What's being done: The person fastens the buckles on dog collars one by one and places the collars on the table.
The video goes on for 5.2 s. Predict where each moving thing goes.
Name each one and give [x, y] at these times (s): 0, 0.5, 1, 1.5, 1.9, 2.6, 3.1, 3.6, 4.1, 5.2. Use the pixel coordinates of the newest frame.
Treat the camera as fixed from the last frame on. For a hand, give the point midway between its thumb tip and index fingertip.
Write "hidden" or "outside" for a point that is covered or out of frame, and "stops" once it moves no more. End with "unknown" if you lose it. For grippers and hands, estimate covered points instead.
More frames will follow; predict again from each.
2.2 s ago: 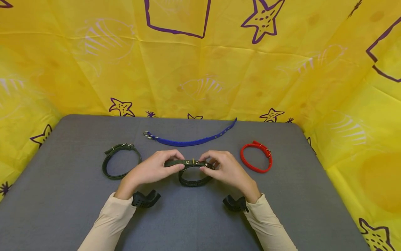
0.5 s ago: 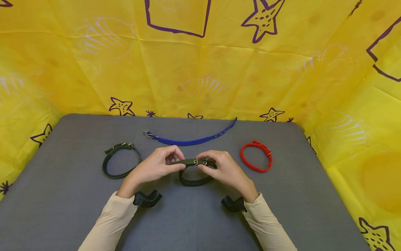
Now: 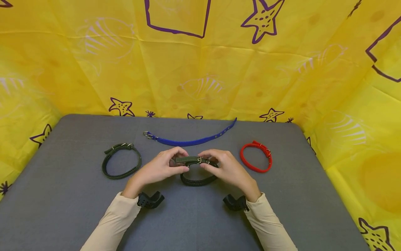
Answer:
dark green dog collar: [197, 171] [198, 171] [197, 171] [190, 172] [187, 173] [187, 174] [186, 173] [188, 172] [188, 173] [164, 165]
left hand: [186, 165] [188, 166] [192, 168] [193, 162] [191, 162] [192, 162] [190, 161] [190, 159] [185, 160] [156, 152]
right hand: [197, 164] [196, 164] [194, 165] [195, 159] [197, 161] [197, 164] [194, 165] [195, 165] [194, 164] [204, 157]

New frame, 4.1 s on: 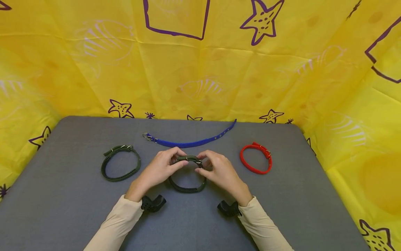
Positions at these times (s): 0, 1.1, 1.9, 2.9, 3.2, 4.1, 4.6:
dark green dog collar: [187, 174] [164, 167] stops
left hand: [185, 162] [155, 154] [147, 149] [144, 138] [145, 136] [148, 139] [147, 141]
right hand: [194, 165] [204, 159] [213, 155] [219, 138] [221, 134] [222, 142] [223, 142]

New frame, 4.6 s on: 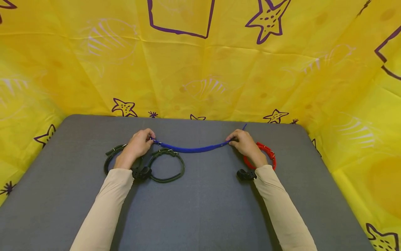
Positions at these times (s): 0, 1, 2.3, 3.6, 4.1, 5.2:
blue dog collar: [195, 149] [198, 151] [201, 164] [202, 170] [203, 172] [204, 175]
left hand: [150, 140] [148, 133] [161, 141] [176, 148] [180, 150] [188, 157]
right hand: [226, 142] [231, 142] [229, 144] [218, 152] [210, 160] [203, 166]

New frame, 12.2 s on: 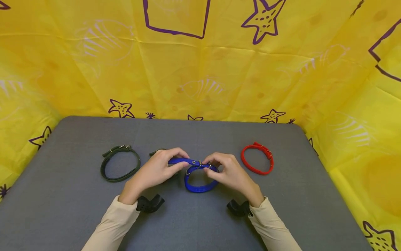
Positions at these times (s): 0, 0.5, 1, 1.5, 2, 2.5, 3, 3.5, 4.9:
left hand: [187, 165] [186, 167] [185, 169] [184, 175] [186, 174] [189, 171] [186, 170] [189, 170] [197, 170]

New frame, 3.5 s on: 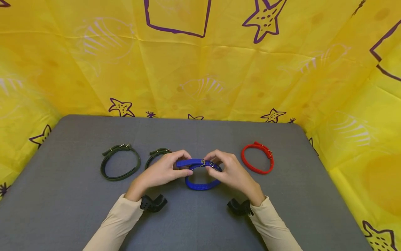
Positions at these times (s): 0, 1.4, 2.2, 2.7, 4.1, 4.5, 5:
blue dog collar: [202, 174] [197, 175] [194, 176] [194, 177] [197, 171] [199, 173] [204, 169]
left hand: [190, 170] [198, 170] [197, 164] [196, 164] [193, 159] stops
right hand: [203, 166] [200, 164] [204, 163] [205, 165] [202, 163] [201, 163] [209, 160]

